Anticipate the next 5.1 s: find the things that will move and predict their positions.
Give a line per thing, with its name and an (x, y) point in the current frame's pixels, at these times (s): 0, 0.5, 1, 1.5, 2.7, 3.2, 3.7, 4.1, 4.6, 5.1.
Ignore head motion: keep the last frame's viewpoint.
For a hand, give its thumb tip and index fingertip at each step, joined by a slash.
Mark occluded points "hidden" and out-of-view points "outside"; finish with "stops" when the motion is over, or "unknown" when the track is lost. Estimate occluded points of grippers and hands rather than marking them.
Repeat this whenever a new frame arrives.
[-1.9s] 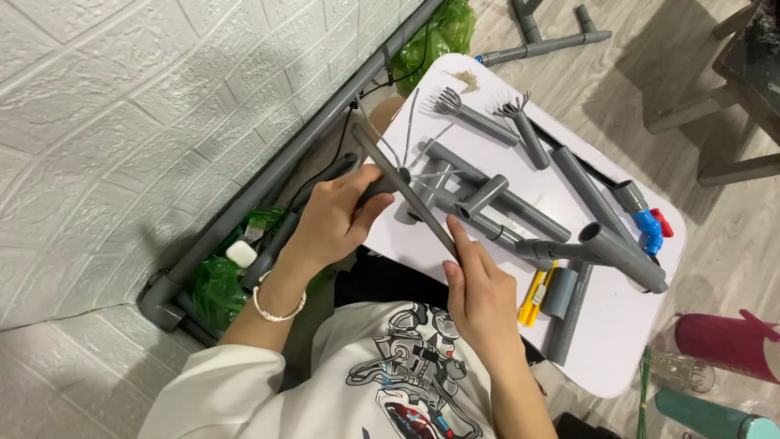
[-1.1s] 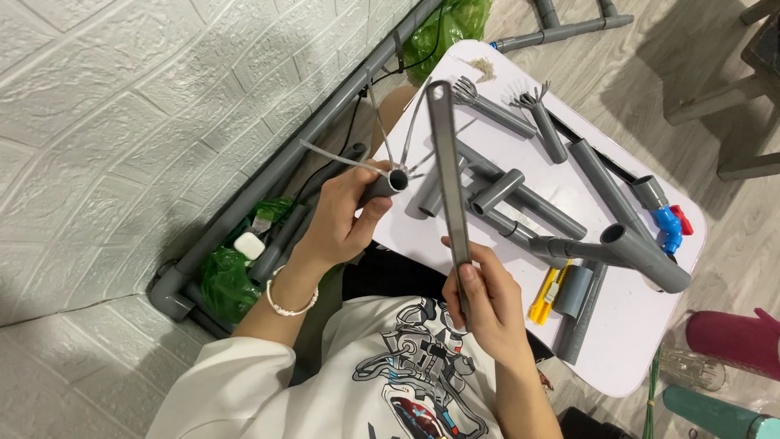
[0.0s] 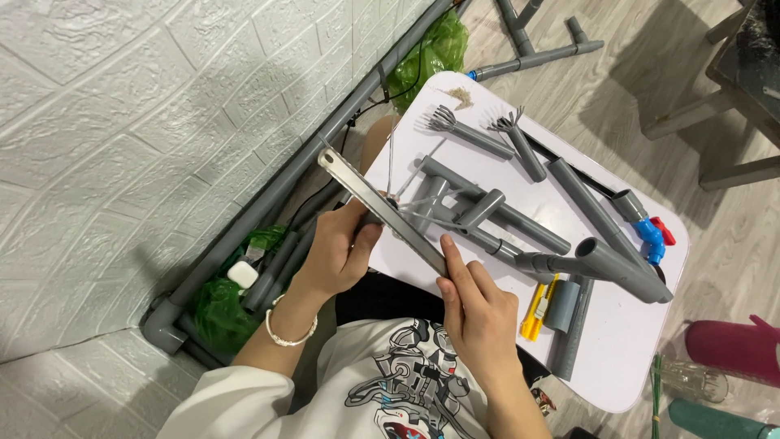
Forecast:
metal hacksaw blade: (396, 223) (386, 201) (392, 195) (404, 219) (397, 209) (393, 220) (397, 212) (396, 214) (390, 219) (388, 215)
short gray PVC pipe with long thin splayed strips: (370, 216) (355, 190) (352, 182) (361, 205) (355, 186) (350, 186) (363, 193) (365, 194) (364, 201) (363, 201)
left hand: (379, 226)/(388, 204) (351, 193)/(364, 197) (357, 180)/(364, 171) (386, 209)/(379, 202) (373, 191)/(361, 182) (364, 184)/(354, 175) (374, 196)/(365, 181) (374, 200)/(365, 187) (370, 208)/(364, 195) (369, 208)/(364, 195)
right hand: (443, 272)/(446, 236) (431, 253)/(420, 220) (429, 246)/(418, 220) (450, 265)/(439, 231) (430, 260)/(423, 227) (423, 269)/(416, 231) (420, 253)/(418, 221) (419, 257)/(410, 224) (411, 263)/(400, 230) (405, 256)/(395, 224)

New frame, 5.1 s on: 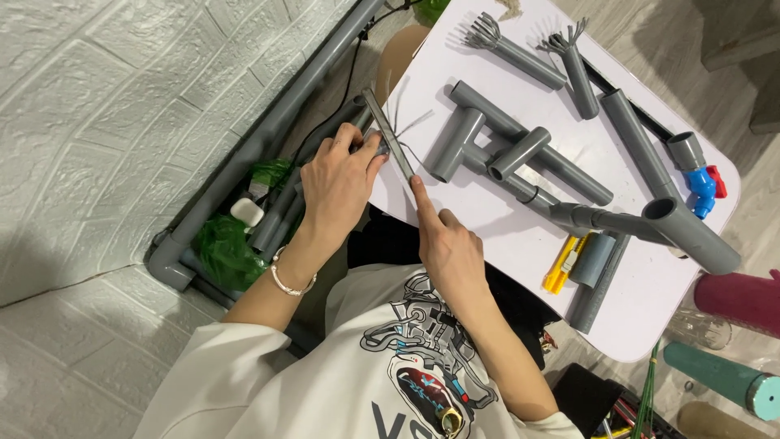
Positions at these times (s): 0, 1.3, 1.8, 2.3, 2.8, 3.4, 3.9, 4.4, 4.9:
metal hacksaw blade: (405, 166) (394, 156) (396, 160) (396, 160) (396, 152) (406, 170) (402, 166) (400, 156) (398, 154)
right hand: (422, 214)/(412, 177) (414, 214)/(404, 167) (421, 223)/(408, 174) (421, 220)/(409, 172) (421, 218)/(409, 164) (433, 234)/(420, 180) (430, 233)/(419, 180) (425, 220)/(412, 164) (424, 222)/(411, 165)

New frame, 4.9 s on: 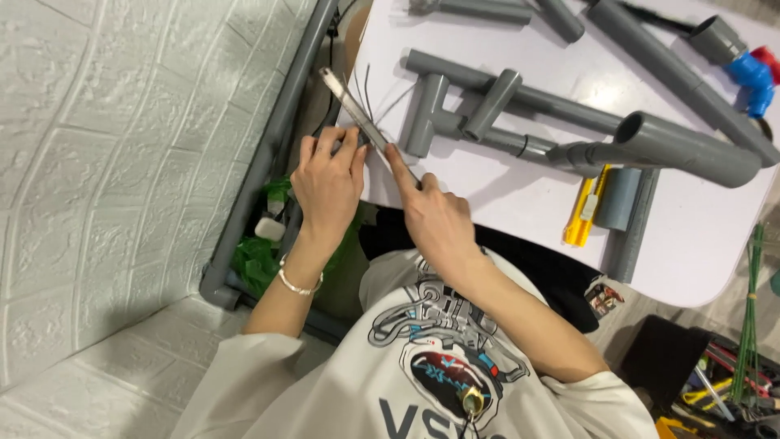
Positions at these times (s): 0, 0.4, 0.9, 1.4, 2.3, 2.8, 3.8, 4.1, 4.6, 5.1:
metal hacksaw blade: (375, 137) (381, 147) (386, 151) (384, 151) (376, 160) (375, 140) (377, 136) (399, 134) (388, 127) (403, 133)
short gray PVC pipe with long thin splayed strips: (361, 140) (357, 140) (357, 137) (356, 137) (342, 161) (346, 150) (338, 157) (337, 150) (348, 151) (361, 163)
left hand: (363, 142)/(358, 131) (360, 142)/(354, 129) (360, 140)/(352, 129) (359, 139)/(352, 129) (344, 159)/(349, 137) (356, 145)/(356, 143) (356, 145)/(353, 138) (355, 135)/(350, 143) (364, 141)/(352, 139) (358, 129)/(376, 132)
right hand: (422, 198)/(391, 144) (425, 209)/(397, 156) (425, 208)/(403, 157) (422, 208)/(399, 159) (430, 205)/(398, 174) (443, 186)/(403, 155) (411, 178)/(430, 132) (415, 173)/(442, 121) (420, 158)/(424, 117) (421, 157)/(433, 109)

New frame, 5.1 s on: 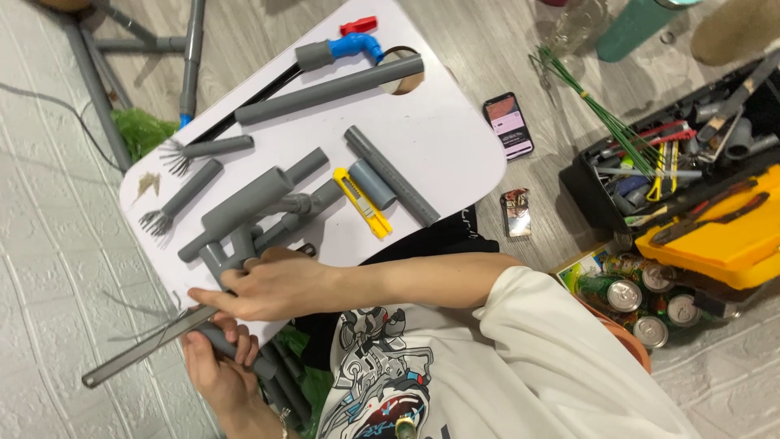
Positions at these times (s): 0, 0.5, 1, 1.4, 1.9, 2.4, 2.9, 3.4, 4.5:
metal hacksaw blade: (191, 320) (194, 315) (184, 328) (159, 353) (158, 368) (176, 343) (107, 294) (108, 260) (208, 357)
short gray PVC pipe with long thin splayed strips: (219, 339) (237, 336) (216, 353) (208, 344) (197, 365) (180, 368) (198, 369) (169, 385) (210, 369)
left hand: (190, 331)/(211, 314) (210, 319)/(222, 315) (179, 343)/(201, 335) (201, 342)/(212, 323) (185, 362)/(209, 351) (168, 372)/(184, 349) (192, 369)/(200, 346) (152, 392)/(169, 356) (194, 374)/(219, 334)
right hand: (226, 310)/(194, 288) (226, 295)/(187, 289) (229, 304)/(201, 300) (193, 330)/(154, 325) (193, 346)/(162, 335) (234, 358)/(206, 324) (148, 339)/(168, 334) (132, 306)/(144, 300) (225, 342)/(197, 318)

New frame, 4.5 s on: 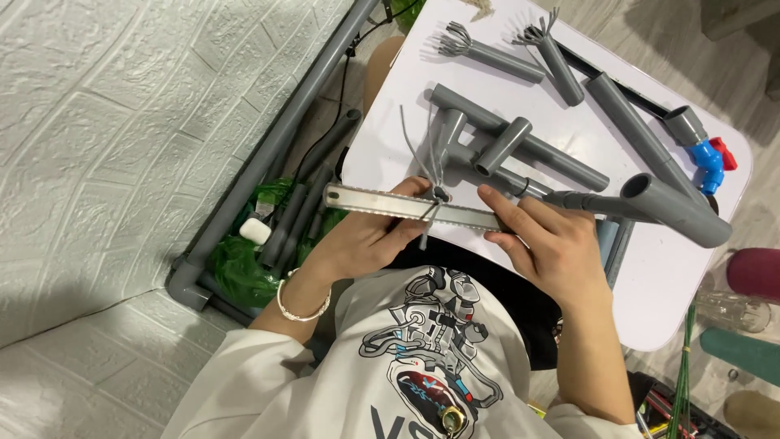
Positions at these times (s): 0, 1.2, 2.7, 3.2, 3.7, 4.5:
metal hacksaw blade: (439, 213) (439, 200) (395, 176) (409, 173) (426, 185) (417, 184)
short gray PVC pipe with long thin splayed strips: (408, 212) (411, 202) (412, 197) (402, 191) (383, 199) (375, 180)
left hand: (419, 210)/(431, 198) (404, 185)/(417, 214) (419, 182)/(412, 227) (396, 172)/(414, 198) (377, 172)/(401, 203) (383, 168)/(389, 194)
right hand: (483, 232)/(479, 188) (484, 222)/(472, 184) (446, 196)/(437, 160) (454, 193)/(446, 157) (467, 206)/(454, 172) (459, 207)/(453, 171)

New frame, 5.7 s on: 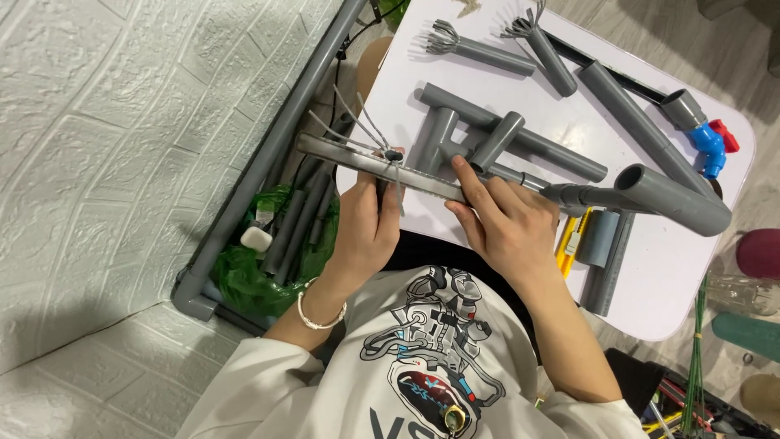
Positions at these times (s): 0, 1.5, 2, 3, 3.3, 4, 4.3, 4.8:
metal hacksaw blade: (405, 177) (406, 155) (402, 155) (386, 162) (389, 167) (372, 171) (422, 141) (482, 80)
short gray PVC pipe with long thin splayed strips: (384, 189) (394, 181) (393, 184) (405, 197) (391, 197) (389, 201) (352, 178) (392, 200)
left hand: (396, 175)/(408, 179) (394, 186)/(401, 152) (391, 182)/(409, 165) (410, 193)/(421, 207) (400, 193)/(417, 208) (391, 192)/(409, 223) (347, 178)/(365, 146) (386, 210)/(400, 169)
right hand: (451, 193)/(449, 157) (438, 185)/(431, 145) (441, 180)/(443, 140) (428, 182)/(436, 132) (432, 187)/(442, 136) (417, 183)/(420, 132) (462, 174)/(449, 131) (444, 171)/(425, 165)

